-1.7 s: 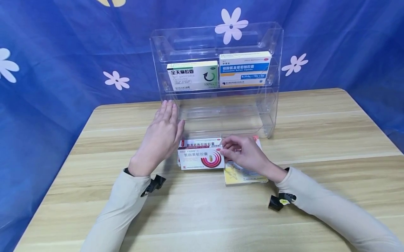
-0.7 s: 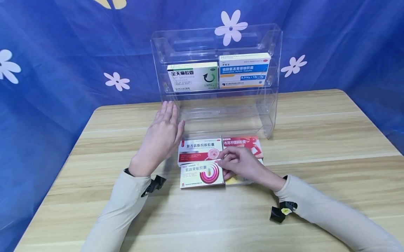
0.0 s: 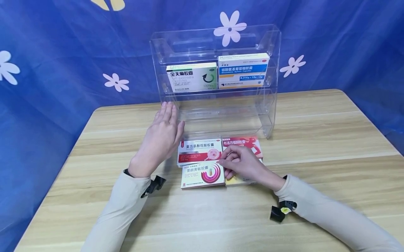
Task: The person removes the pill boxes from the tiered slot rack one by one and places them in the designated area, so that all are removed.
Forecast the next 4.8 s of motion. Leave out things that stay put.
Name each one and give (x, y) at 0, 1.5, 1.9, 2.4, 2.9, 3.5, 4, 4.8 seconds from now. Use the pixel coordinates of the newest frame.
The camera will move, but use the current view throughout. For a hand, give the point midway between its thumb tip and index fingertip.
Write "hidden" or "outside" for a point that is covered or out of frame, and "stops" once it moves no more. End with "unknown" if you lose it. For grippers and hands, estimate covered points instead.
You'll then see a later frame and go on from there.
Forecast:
right hand: (210, 162) (197, 181) (200, 182) (203, 181) (202, 182) (210, 153) (239, 94) (251, 56)

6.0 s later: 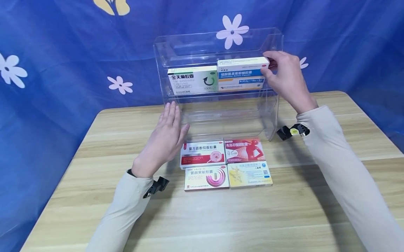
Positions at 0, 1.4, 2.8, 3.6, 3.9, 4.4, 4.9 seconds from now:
blue and white pill box: (242, 74) (249, 67) (261, 91) (263, 120) (263, 128) (263, 140) (261, 149)
right hand: (253, 60) (264, 59) (278, 83) (280, 113) (279, 121) (279, 131) (276, 136)

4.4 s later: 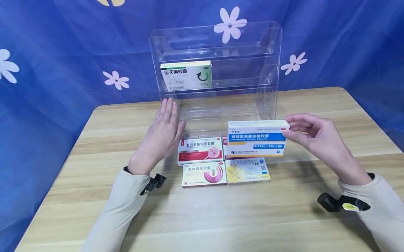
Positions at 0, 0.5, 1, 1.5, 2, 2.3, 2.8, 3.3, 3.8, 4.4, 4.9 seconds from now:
blue and white pill box: (257, 139) (255, 147) (255, 157) (254, 182) (254, 197) (257, 201) stops
right hand: (274, 129) (271, 134) (271, 143) (266, 165) (265, 178) (267, 182) (268, 181) (270, 181) (268, 182) (267, 174) (259, 148)

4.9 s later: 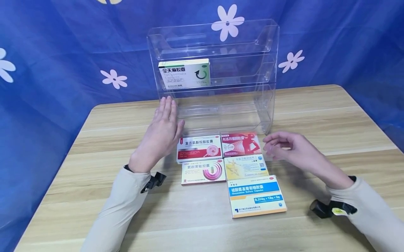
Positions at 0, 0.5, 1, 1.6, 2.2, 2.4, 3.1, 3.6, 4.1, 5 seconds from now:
green and white pill box: (185, 74) (185, 74) (185, 74) (185, 74) (185, 74) (185, 74) (185, 74) (185, 74) (185, 74) (189, 66)
right hand: (257, 145) (245, 122) (237, 102) (227, 87) (217, 78) (215, 75) (203, 69) (197, 66) (197, 65) (202, 59)

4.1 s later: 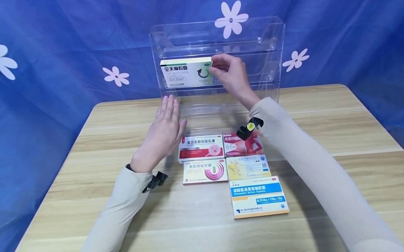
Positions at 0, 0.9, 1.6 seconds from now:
green and white pill box: (187, 72) (191, 64) (202, 55)
right hand: (199, 63) (204, 57) (218, 52)

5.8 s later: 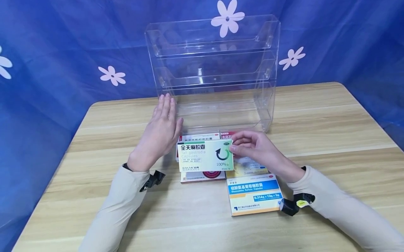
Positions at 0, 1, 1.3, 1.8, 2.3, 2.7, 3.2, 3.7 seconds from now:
green and white pill box: (206, 156) (202, 193) (203, 193) (201, 195) (201, 197) (200, 198) (203, 196) (203, 195)
right hand: (219, 145) (209, 172) (210, 174) (209, 181) (210, 182) (205, 184) (199, 196) (203, 200)

